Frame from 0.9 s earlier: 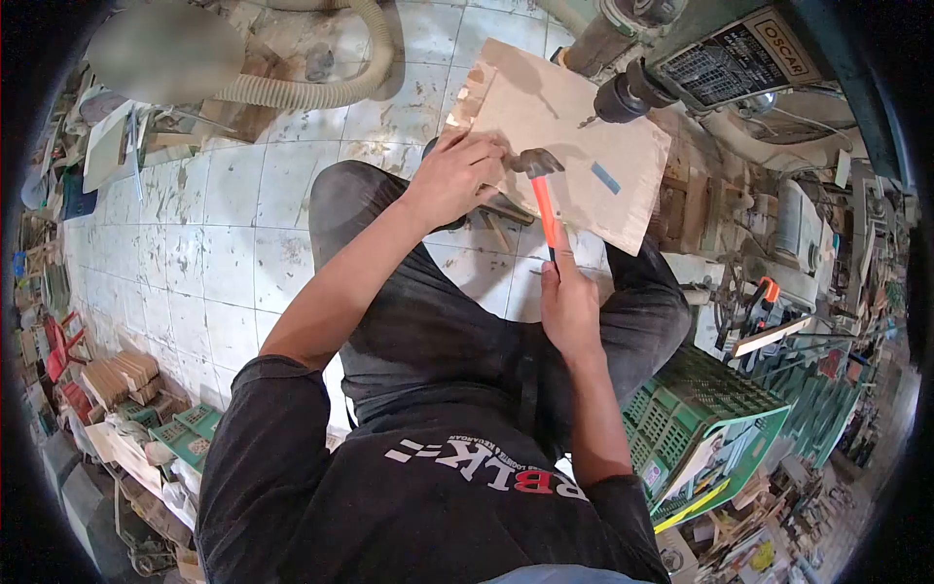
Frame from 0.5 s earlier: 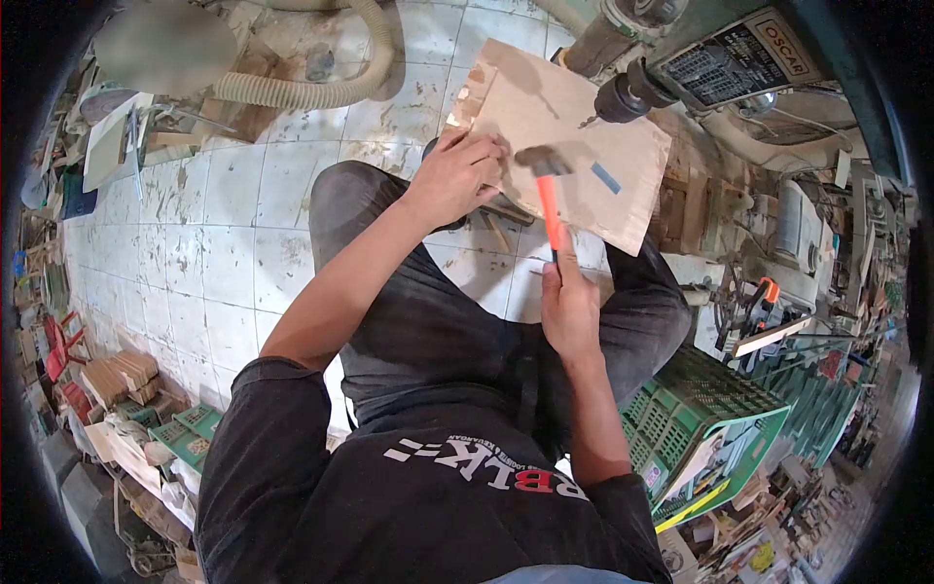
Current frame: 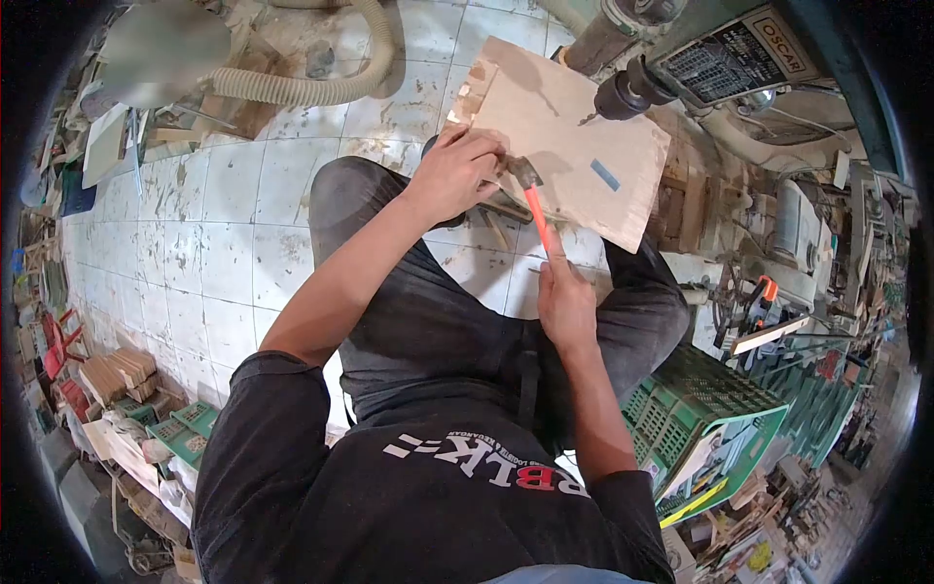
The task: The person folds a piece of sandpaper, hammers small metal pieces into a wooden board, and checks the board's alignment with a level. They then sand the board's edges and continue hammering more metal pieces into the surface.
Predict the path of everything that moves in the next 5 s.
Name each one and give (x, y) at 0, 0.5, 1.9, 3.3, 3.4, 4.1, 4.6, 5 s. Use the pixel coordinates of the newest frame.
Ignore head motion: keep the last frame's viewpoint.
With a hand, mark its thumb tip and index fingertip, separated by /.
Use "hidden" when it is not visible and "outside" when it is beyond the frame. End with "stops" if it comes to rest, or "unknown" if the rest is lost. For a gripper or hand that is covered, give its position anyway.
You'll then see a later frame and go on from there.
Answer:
claw hammer with orange and black handle: (536, 212) (577, 224) (543, 92) (637, 274) (647, 273) (648, 199) stops
small blue-grey strip of metal nails: (604, 175) (604, 175) (604, 175) (604, 175) (604, 175) (598, 208) (593, 234) (598, 234)
left hand: (489, 187)/(495, 170) (508, 196)/(514, 165) (512, 72)/(499, 78) (528, 103)/(527, 81) (531, 127)/(534, 104) (612, 220)/(610, 215) (607, 228)/(603, 232) (615, 228)/(608, 233)
right hand: (548, 270)/(560, 225) (567, 286)/(588, 242) (537, 155)/(553, 111) (614, 330)/(641, 300) (622, 325)/(650, 297) (626, 241)/(634, 228) (603, 236)/(600, 236) (616, 240)/(614, 239)

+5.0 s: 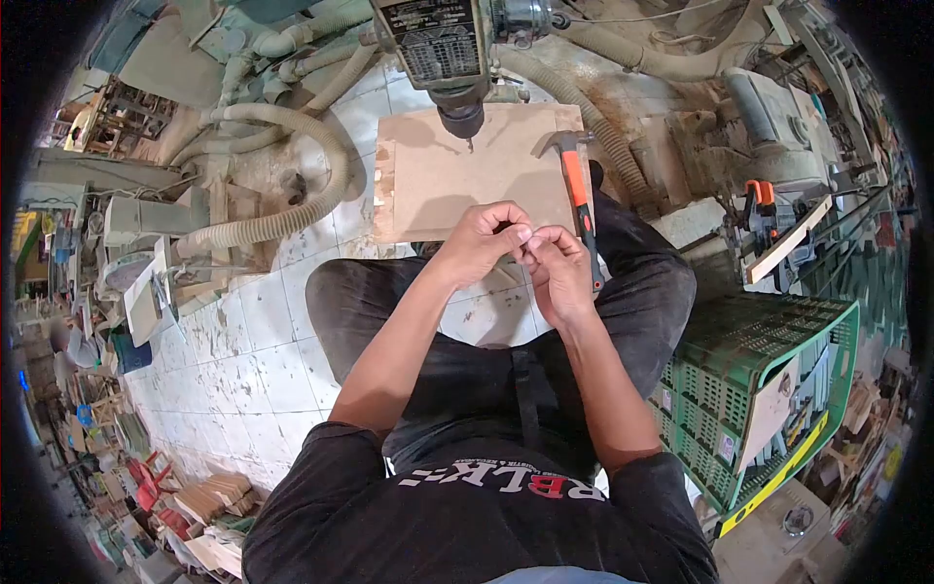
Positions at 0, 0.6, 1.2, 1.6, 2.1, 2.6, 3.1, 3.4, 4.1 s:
claw hammer with orange and black handle: (576, 180) (576, 180) (576, 180) (575, 174) (536, 131) (515, 139) stops
small blue-grey strip of metal nails: (527, 239) (517, 214) (508, 192) stops
left hand: (529, 227)/(526, 235) (532, 209)/(531, 207) (513, 214)/(514, 216) (448, 125)/(450, 124) (473, 117)/(472, 116) (471, 121)/(470, 120) (468, 131)/(460, 131) stops
right hand: (532, 237)/(532, 238) (558, 216)/(556, 220) (534, 224)/(536, 220) (583, 221)/(595, 208) (548, 170)/(549, 146) (530, 165)/(529, 135) (529, 158)/(528, 127) (528, 159)/(525, 132) (522, 166)/(521, 135)

